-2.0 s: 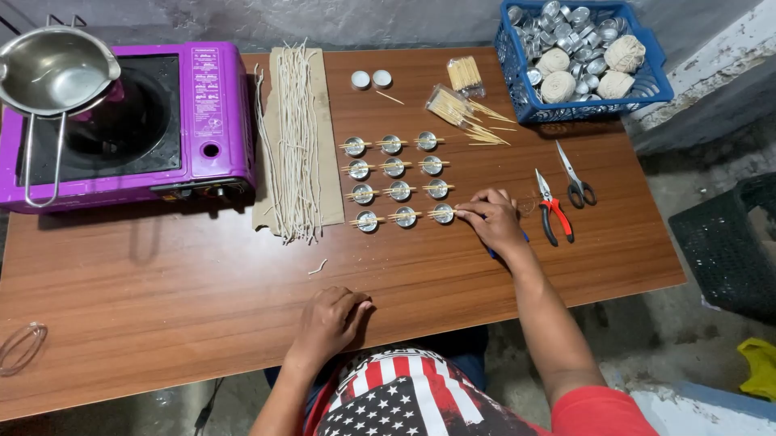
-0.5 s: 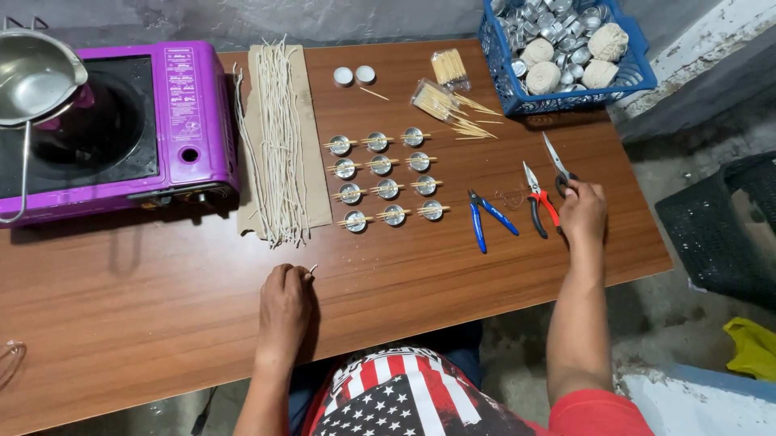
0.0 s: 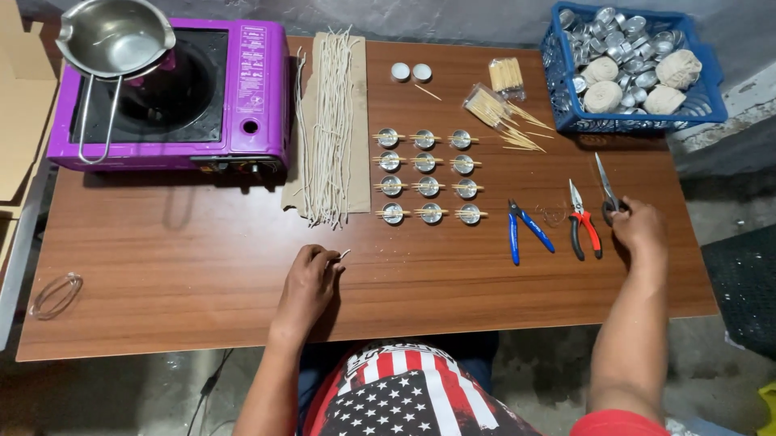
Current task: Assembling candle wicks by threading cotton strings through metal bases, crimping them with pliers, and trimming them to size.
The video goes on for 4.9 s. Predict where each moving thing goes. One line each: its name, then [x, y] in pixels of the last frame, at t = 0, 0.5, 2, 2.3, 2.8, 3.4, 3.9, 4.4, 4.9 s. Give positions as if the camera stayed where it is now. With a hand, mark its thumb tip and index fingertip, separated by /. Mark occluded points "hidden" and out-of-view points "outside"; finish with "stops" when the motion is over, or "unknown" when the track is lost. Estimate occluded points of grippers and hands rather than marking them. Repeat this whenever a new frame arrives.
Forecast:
black-handled scissors: [607, 191] [619, 198] [378, 284] [377, 287] [372, 284] [370, 283] [370, 283] [375, 280] [545, 216]
short white wick piece: [343, 254] [346, 257] [360, 258] [360, 257] [357, 258] [354, 258] [354, 259] [347, 261] [325, 252]
left hand: [338, 264]/[336, 253] [338, 261]/[336, 260] [355, 260]/[342, 256] [356, 263]/[343, 263] [354, 262]/[339, 264] [352, 260]/[338, 259] [350, 261]/[338, 259] [344, 262]/[339, 258] [310, 254]/[319, 237]
right hand: [621, 212]/[625, 200] [613, 223]/[627, 209] [383, 304]/[378, 293] [379, 304]/[374, 289] [377, 303]/[373, 287] [375, 302]/[372, 288] [374, 301]/[371, 287] [377, 304]/[375, 285] [548, 246]/[550, 214]

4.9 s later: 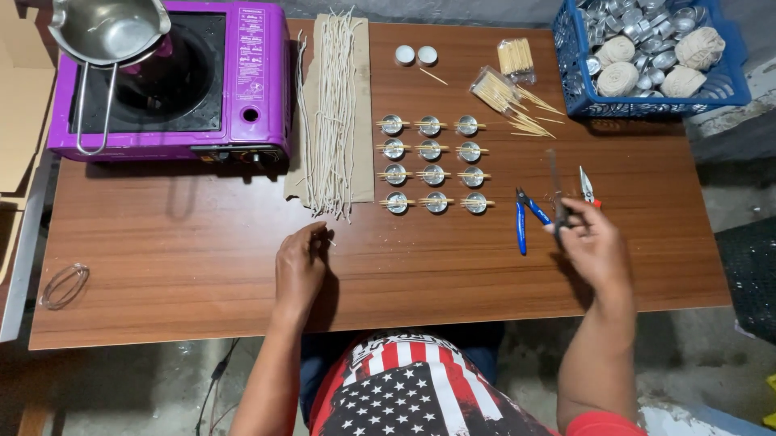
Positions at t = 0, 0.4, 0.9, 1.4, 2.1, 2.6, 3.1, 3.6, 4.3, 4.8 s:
black-handled scissors: [558, 203] [657, 191] [644, 185] [638, 181] [635, 179] [638, 186] stops
short white wick piece: [331, 241] [338, 237] [347, 233] [356, 229] stops
left hand: [316, 243]/[325, 226] [346, 229]/[344, 225] [342, 234]/[351, 221] [350, 231]/[350, 233] [353, 235]/[352, 230] [330, 229]/[328, 228] stops
right hand: [560, 234]/[563, 201] [653, 216]/[669, 199] [648, 205]/[658, 195] [644, 203]/[646, 190] [638, 200]/[638, 187] [582, 172]/[586, 163] [521, 109]/[519, 102] [501, 108]/[512, 101] [518, 117]/[518, 111] [518, 115]/[518, 107]

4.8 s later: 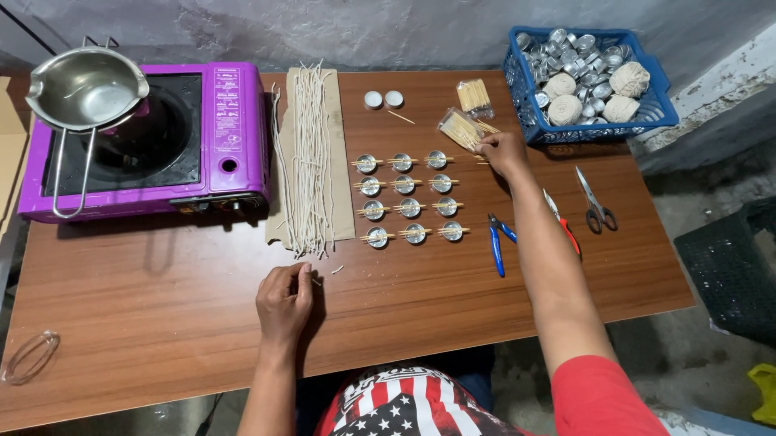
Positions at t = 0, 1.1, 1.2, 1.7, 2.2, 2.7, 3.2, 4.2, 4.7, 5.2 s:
pair of wooden toothpicks: hidden hidden hidden [478, 149] [488, 160] [392, 248] [385, 253] stops
left hand: [306, 267]/[306, 268] [306, 267]/[305, 267] [306, 267]/[306, 267] [307, 267]/[305, 268] [307, 267]/[305, 262] [388, 250]/[385, 241] [383, 256]/[383, 251] [376, 253]/[375, 248] stops
right hand: [480, 147]/[479, 140] [476, 143]/[475, 142] [477, 144]/[477, 143] [483, 148]/[478, 140] [496, 172]/[492, 161] [403, 259]/[396, 248] [385, 263]/[386, 250] [386, 264]/[382, 255] stops

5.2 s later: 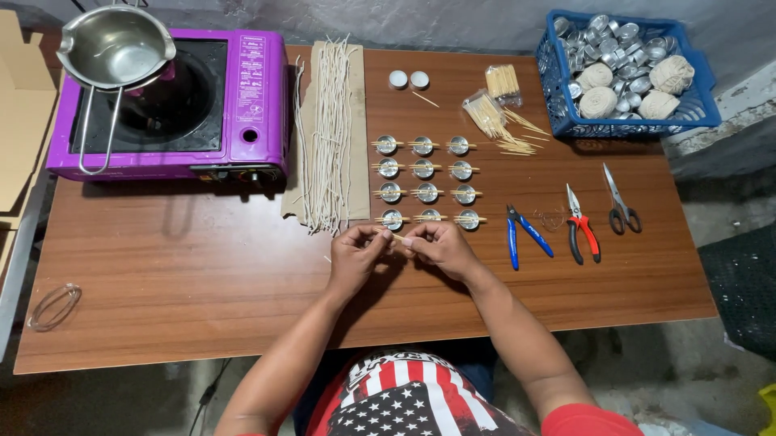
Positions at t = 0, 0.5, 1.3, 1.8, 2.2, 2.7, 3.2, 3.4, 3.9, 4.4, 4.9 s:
thin wire piece: hidden hidden hidden hidden [548, 202] [414, 238] [397, 247] [395, 247] stops
left hand: [391, 233]/[388, 228] [393, 244]/[395, 238] [390, 251]/[390, 249] [383, 236]/[380, 234] [383, 234]/[383, 232] [387, 239]/[390, 233] [392, 243]/[394, 240] [388, 242]/[389, 241] [385, 235]/[387, 236] stops
right hand: [404, 242]/[403, 238] [409, 246]/[406, 242] [405, 254]/[405, 253] [536, 204]/[550, 201] [541, 199]/[543, 197] [420, 240]/[413, 235] [396, 251]/[393, 248] [393, 254]/[393, 247] [393, 245]/[391, 237] [398, 241]/[396, 237] [394, 246]/[394, 241]

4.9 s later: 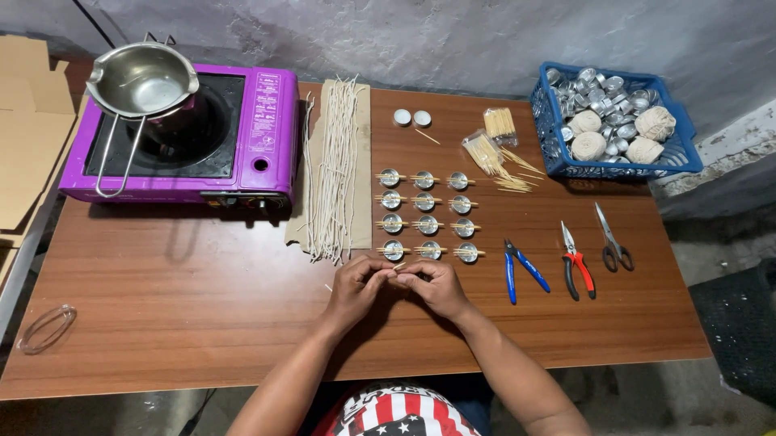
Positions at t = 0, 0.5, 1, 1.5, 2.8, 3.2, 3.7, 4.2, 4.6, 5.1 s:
pair of wooden toothpicks: [398, 268] [400, 272] [398, 273] [397, 273] [394, 271] [397, 280] [397, 290] [391, 276] [394, 273] [397, 281]
left hand: [393, 271]/[393, 265] [393, 273]/[394, 270] [394, 273]/[395, 271] [394, 274]/[396, 273] [386, 269]/[388, 272] [390, 277]/[391, 281] [397, 291]/[390, 291] [386, 276]/[387, 277] [386, 273]/[387, 276] [391, 279]/[393, 283]
right hand: [396, 279]/[396, 274] [399, 277]/[399, 266] [401, 275]/[400, 270] [402, 275]/[400, 271] [395, 281]/[397, 276] [398, 278]/[397, 279] [403, 284]/[409, 284] [395, 282]/[393, 280] stops

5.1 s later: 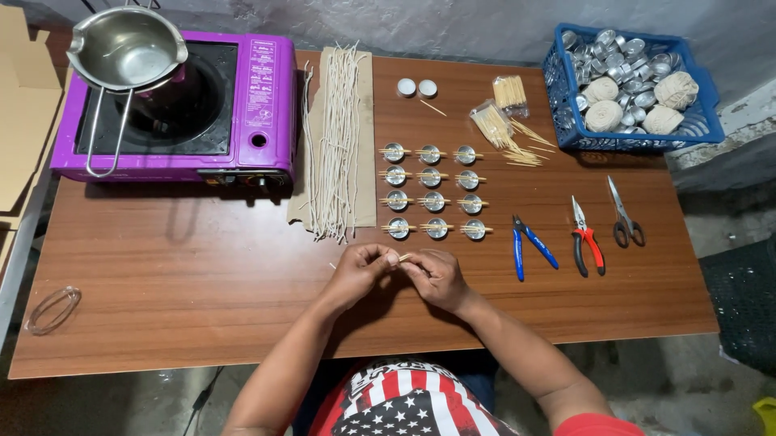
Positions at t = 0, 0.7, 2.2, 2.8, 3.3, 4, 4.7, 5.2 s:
pair of wooden toothpicks: [401, 258] [402, 280] [404, 248] [406, 269] [399, 266] [409, 255] stops
thin wire piece: [400, 263] [401, 276] [401, 256] [404, 264] [400, 263] [408, 263] [427, 271] [428, 263]
left hand: [395, 256]/[397, 259] [398, 280]/[394, 282] [398, 245]/[400, 249] [400, 267]/[399, 270] [396, 260]/[395, 263] [401, 255]/[403, 256] [400, 265]/[403, 262] [401, 265]/[404, 261]
right hand: [402, 262]/[399, 262] [403, 273]/[402, 271] [405, 257]/[404, 257] [413, 267]/[407, 262] [403, 268]/[410, 269] [411, 265]/[412, 265] [491, 246]/[511, 226] [514, 251]/[541, 229]

